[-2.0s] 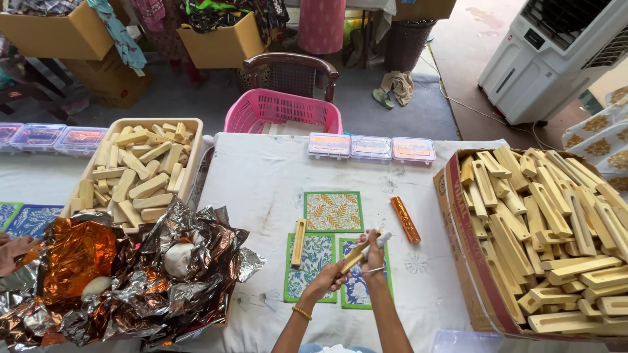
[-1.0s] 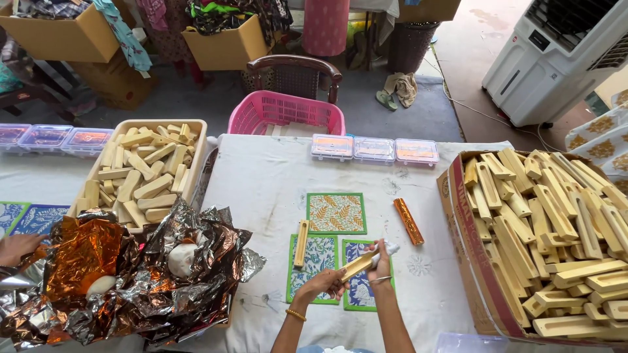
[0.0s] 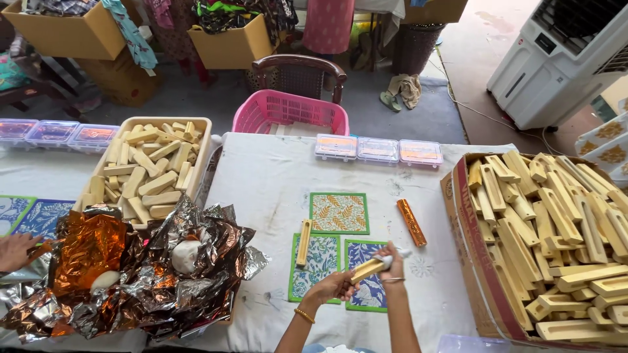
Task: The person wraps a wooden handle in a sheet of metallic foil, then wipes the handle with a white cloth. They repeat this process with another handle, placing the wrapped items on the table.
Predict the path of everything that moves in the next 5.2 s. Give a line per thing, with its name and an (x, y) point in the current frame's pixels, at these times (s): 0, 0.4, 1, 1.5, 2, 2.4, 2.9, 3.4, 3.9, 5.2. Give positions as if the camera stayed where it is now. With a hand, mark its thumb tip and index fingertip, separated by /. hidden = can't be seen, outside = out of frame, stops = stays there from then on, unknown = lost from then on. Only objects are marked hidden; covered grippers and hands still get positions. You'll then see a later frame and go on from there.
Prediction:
grooved wooden handle: (367, 269) (363, 267) (370, 262) (371, 251) (370, 273) (369, 272) (371, 275) (367, 273) (351, 251) (359, 280)
white cloth: (394, 256) (391, 254) (394, 254) (379, 254) (396, 257) (399, 259) (402, 261) (407, 259) (356, 270) (380, 262)
left hand: (353, 268)/(357, 286) (346, 263)/(355, 273) (355, 271)/(360, 285) (361, 272)/(359, 274) (366, 286)/(357, 280) (359, 285)/(349, 280) (359, 278)/(358, 294) (347, 273)/(351, 295) (335, 255)/(330, 250) (346, 279)/(350, 291)
right hand: (388, 242)/(388, 252) (378, 242)/(377, 250) (382, 244)/(380, 251) (371, 251)/(371, 243) (385, 247)/(385, 252) (386, 249)/(388, 253) (401, 246)/(395, 254) (398, 245)/(396, 254) (344, 271)/(348, 274) (387, 262)/(384, 260)

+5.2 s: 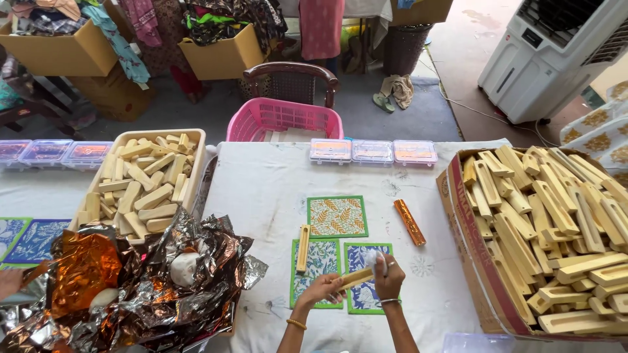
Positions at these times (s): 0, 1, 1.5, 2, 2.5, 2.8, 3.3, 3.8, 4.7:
grooved wooden handle: (355, 278) (358, 272) (350, 266) (351, 262) (348, 249) stops
white cloth: (375, 259) (379, 256) (376, 259) (375, 248) (356, 250) (364, 246) (356, 244) (357, 254) (355, 249)
left hand: (343, 278)/(348, 289) (342, 272)/(339, 283) (339, 268)/(330, 265) (342, 267)/(341, 276) (345, 266)/(338, 271) (346, 267)/(338, 268) (346, 269)/(341, 270) (345, 273)/(340, 278) (343, 269)/(342, 280)
right hand: (382, 259)/(379, 256) (380, 246)/(378, 253) (378, 248)/(379, 261) (379, 241)/(373, 249) (357, 251)/(354, 252) (361, 243)/(355, 250) (355, 242)/(354, 237) (356, 251)/(349, 252) (353, 253)/(350, 247)

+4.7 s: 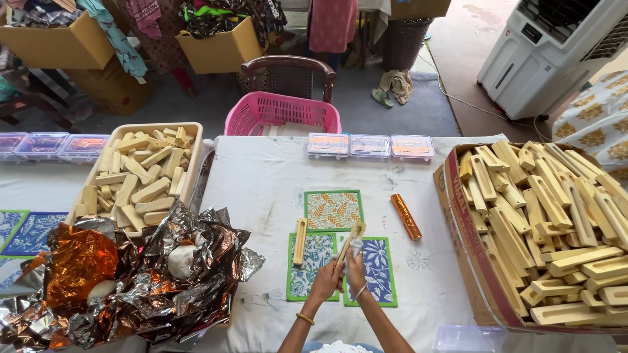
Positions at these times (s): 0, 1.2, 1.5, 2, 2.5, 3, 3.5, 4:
grooved wooden handle: (347, 246) (353, 277) (361, 277) (372, 252) (342, 247) (337, 251) (340, 246) (339, 245)
grooved wooden handle: (299, 242) (299, 242) (299, 240) (329, 248) (336, 256) (337, 255) stops
white cloth: (354, 243) (416, 266) stops
left hand: (342, 262)/(341, 273) (342, 277)/(336, 269) (310, 257)/(292, 244) (310, 259)/(310, 246) (317, 262)/(310, 242) (317, 266)/(313, 244) (303, 257)/(300, 243) (199, 255)/(194, 256)
right hand: (352, 246)/(349, 241) (359, 288)/(370, 261) (361, 294)/(367, 296) (373, 268)/(375, 264) (357, 252)/(359, 240) (354, 258)/(353, 245) stops

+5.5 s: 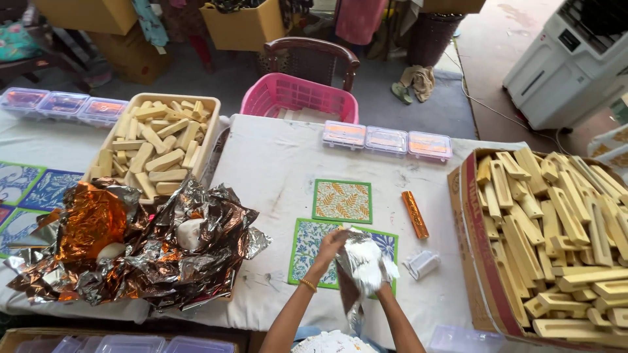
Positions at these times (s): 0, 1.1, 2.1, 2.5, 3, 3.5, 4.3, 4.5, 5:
grooved wooden handle: hidden (343, 237) (347, 239) (346, 243) (355, 235) (354, 237) (357, 242) (357, 240) hidden
grooved wooden handle: hidden (342, 242) (345, 243) (346, 249) (354, 239) (354, 242) (356, 246) (356, 245) hidden
metallic foil sheet: (363, 270) (345, 274) (348, 277) (348, 280) (355, 266) (355, 259) (360, 254) (356, 257) (360, 250)
left hand: (346, 236)/(348, 232) (330, 244)/(315, 224) (337, 237)/(334, 228) (334, 252)/(333, 235) (340, 237)/(343, 224) (342, 236)/(342, 227) (349, 237)/(348, 229) (348, 232)/(347, 232) (352, 239)/(348, 231)
right hand: (374, 254)/(369, 247) (360, 250)/(361, 237) (353, 243)/(357, 234) (354, 254)/(357, 239) (364, 245)/(369, 231) stops

